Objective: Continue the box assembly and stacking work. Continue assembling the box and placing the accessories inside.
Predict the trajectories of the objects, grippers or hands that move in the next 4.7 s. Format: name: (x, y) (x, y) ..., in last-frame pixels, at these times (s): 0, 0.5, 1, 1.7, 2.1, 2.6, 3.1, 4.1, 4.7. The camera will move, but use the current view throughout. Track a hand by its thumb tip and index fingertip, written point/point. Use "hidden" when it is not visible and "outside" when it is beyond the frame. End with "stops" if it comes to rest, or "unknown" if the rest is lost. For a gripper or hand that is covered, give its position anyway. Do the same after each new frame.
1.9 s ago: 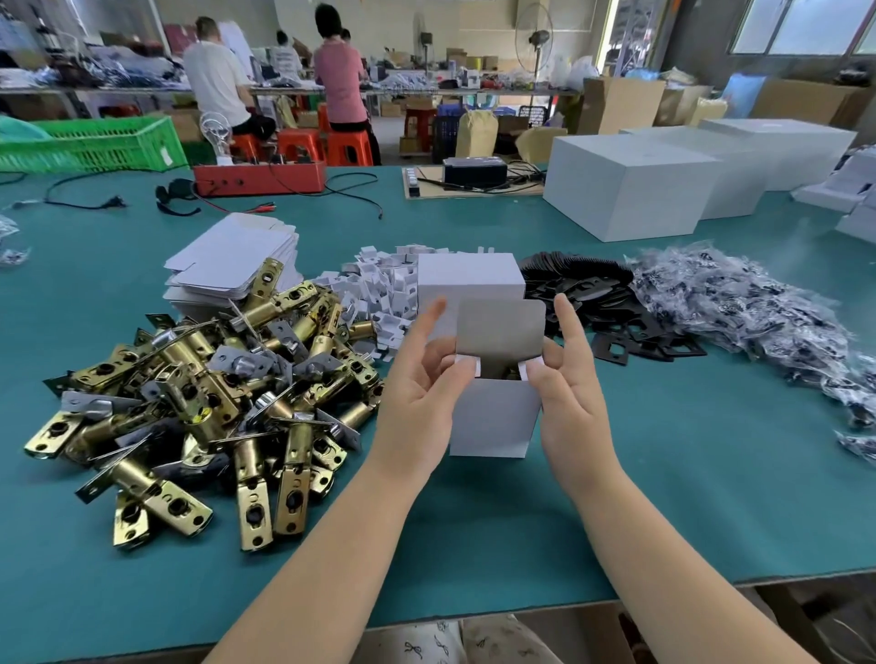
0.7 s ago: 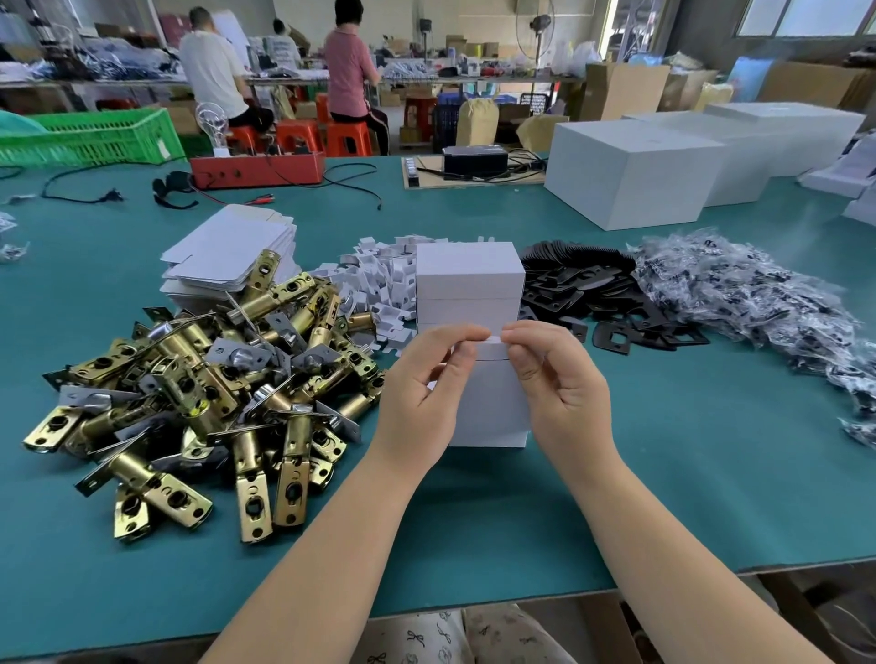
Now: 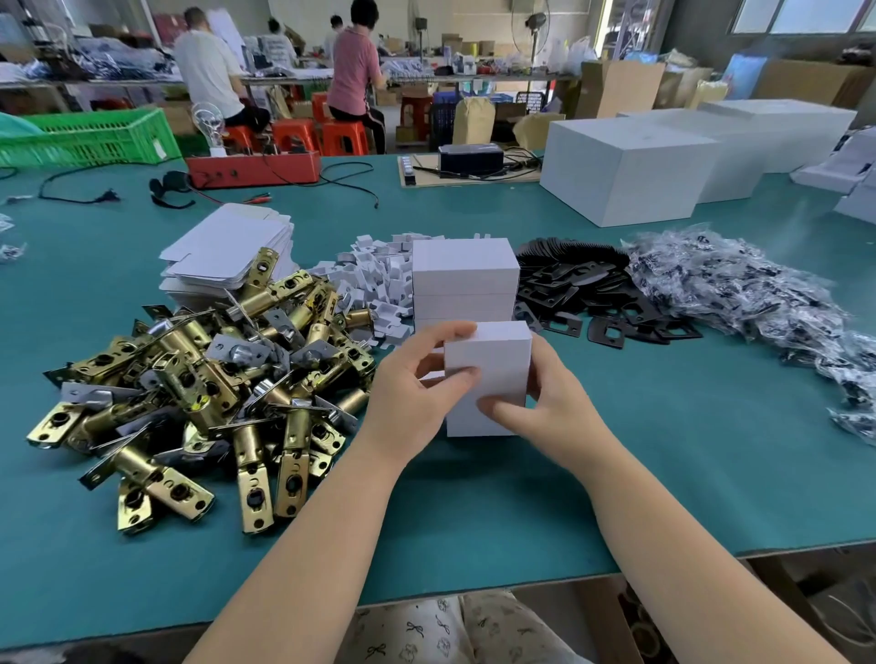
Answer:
white cardboard box: (487, 379) (450, 358) (470, 350) (463, 351) (464, 351) (465, 352) (423, 337) stops
white folding cardboard box: (226, 241) (226, 241) (226, 241) (226, 241) (226, 241) (226, 241) (219, 238) (308, 216) (496, 336)
left hand: (478, 368)/(482, 324) (427, 338)/(408, 321) (431, 339)/(436, 332) (423, 359)/(449, 339) (420, 361)/(445, 338) (433, 345)/(449, 328) (283, 259)/(284, 237) (274, 229)/(298, 259) (441, 385)/(467, 353)
right hand: (481, 400)/(495, 325) (463, 425)/(500, 323) (507, 357)/(518, 318) (491, 382)/(498, 334) (494, 381)/(496, 331) (496, 374)/(495, 328) (522, 344)/(522, 328) (527, 349)/(527, 330) (537, 345)/(556, 301)

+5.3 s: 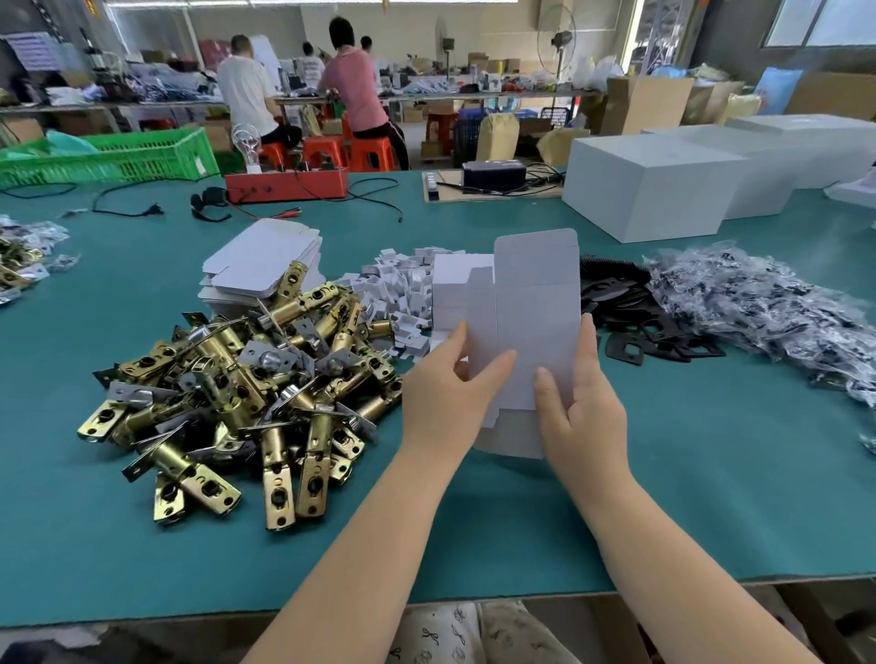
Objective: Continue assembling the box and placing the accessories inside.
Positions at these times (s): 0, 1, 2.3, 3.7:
white folding cardboard box: (526, 342) (494, 335) (498, 347) (481, 380)
left hand: (511, 354)/(460, 317) (505, 397)/(458, 305) (482, 366)/(502, 372) (430, 337)/(458, 378)
right hand: (537, 370)/(583, 312) (507, 394)/(517, 346) (547, 353)/(528, 340) (539, 362)/(554, 406)

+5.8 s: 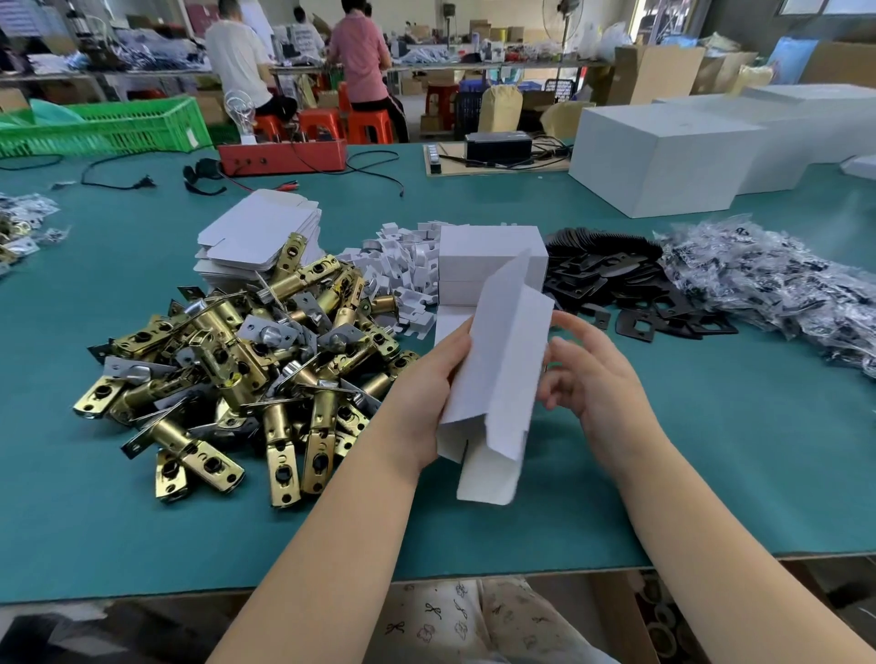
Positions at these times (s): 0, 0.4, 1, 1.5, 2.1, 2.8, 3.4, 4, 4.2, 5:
white folding cardboard box: (497, 375) (481, 378) (524, 367) (542, 417) (534, 418) (510, 348) (529, 324) (537, 326) (537, 326) (527, 327)
right hand: (546, 342)/(541, 316) (534, 355)/(517, 335) (573, 324)/(574, 305) (552, 341)/(540, 350) (549, 348)/(529, 341) (580, 316)/(532, 314) (571, 336)/(568, 320) (580, 332)/(575, 310) (575, 334)/(570, 311) (563, 337)/(557, 312)

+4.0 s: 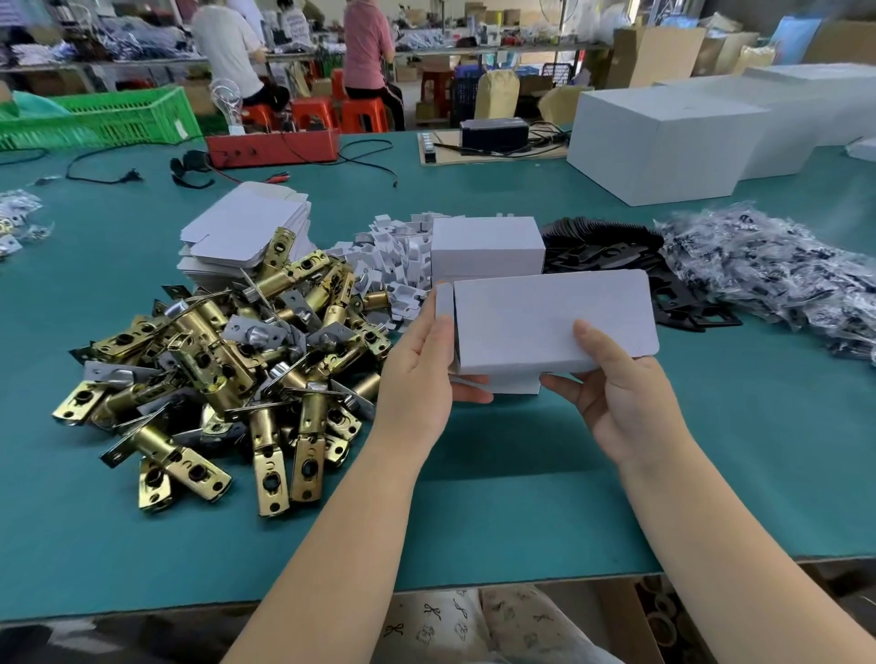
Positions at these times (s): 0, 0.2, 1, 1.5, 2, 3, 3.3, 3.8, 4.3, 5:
white folding cardboard box: (534, 323) (533, 323) (523, 324) (522, 320) (533, 363) (492, 375) (491, 375) (503, 386) stops
left hand: (444, 314)/(455, 285) (443, 311)/(450, 282) (455, 309)/(449, 269) (464, 322)/(451, 274) (485, 369)/(506, 399) (447, 310)/(438, 382) (429, 328)/(447, 280) (441, 340)/(484, 289) (505, 350)/(477, 289) (502, 340)/(483, 328)
right hand: (578, 329)/(573, 305) (574, 331)/(568, 306) (560, 335)/(554, 308) (543, 337)/(554, 308) (538, 366)/(528, 326) (495, 385)/(528, 306) (560, 332)/(547, 326) (528, 355)/(542, 291) (518, 358)/(549, 284) (525, 353)/(527, 325)

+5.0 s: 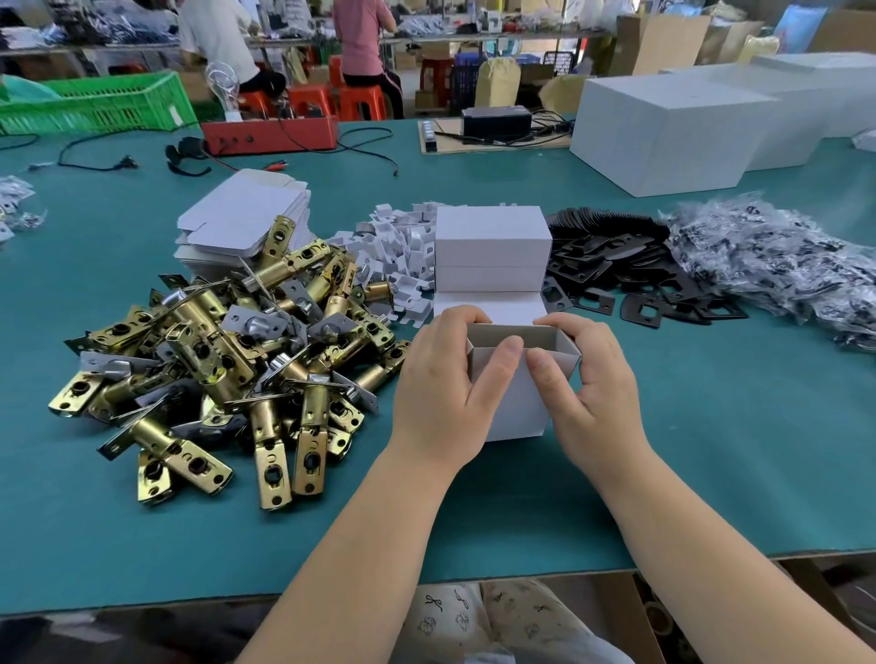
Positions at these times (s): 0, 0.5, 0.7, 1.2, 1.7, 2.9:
left hand: (511, 332)/(489, 320) (501, 329)/(495, 323) (458, 282)/(468, 271) (339, 276)/(338, 272) (370, 185)/(369, 170) (496, 335)/(502, 298)
right hand: (534, 346)/(535, 317) (522, 354)/(534, 316) (524, 354)/(540, 311) (517, 356)/(537, 312) stops

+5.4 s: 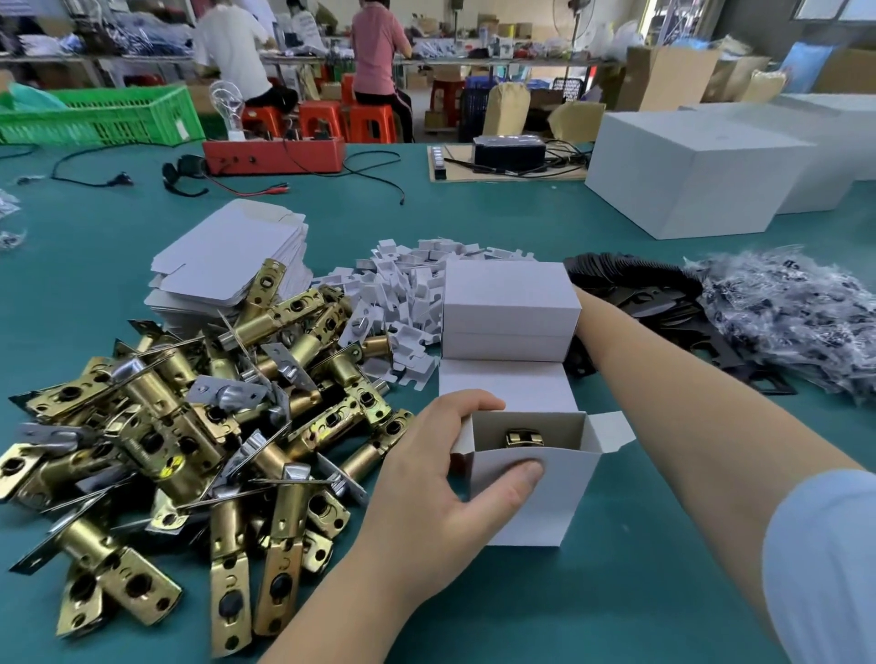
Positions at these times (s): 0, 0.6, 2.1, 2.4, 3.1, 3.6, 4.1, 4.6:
white folding cardboard box: (528, 479) (524, 482) (528, 504) (526, 497) (524, 504) (526, 517) (526, 495) (528, 497)
small white plastic insert: hidden hidden (511, 392) (500, 398) (483, 436) (483, 439) stops
left hand: (534, 470)/(512, 407) (532, 468)/(505, 400) (483, 412)/(507, 422) (476, 420)/(514, 418) (529, 471)/(511, 413) (536, 490)/(513, 423) (536, 479)/(510, 409) (532, 479)/(506, 410)

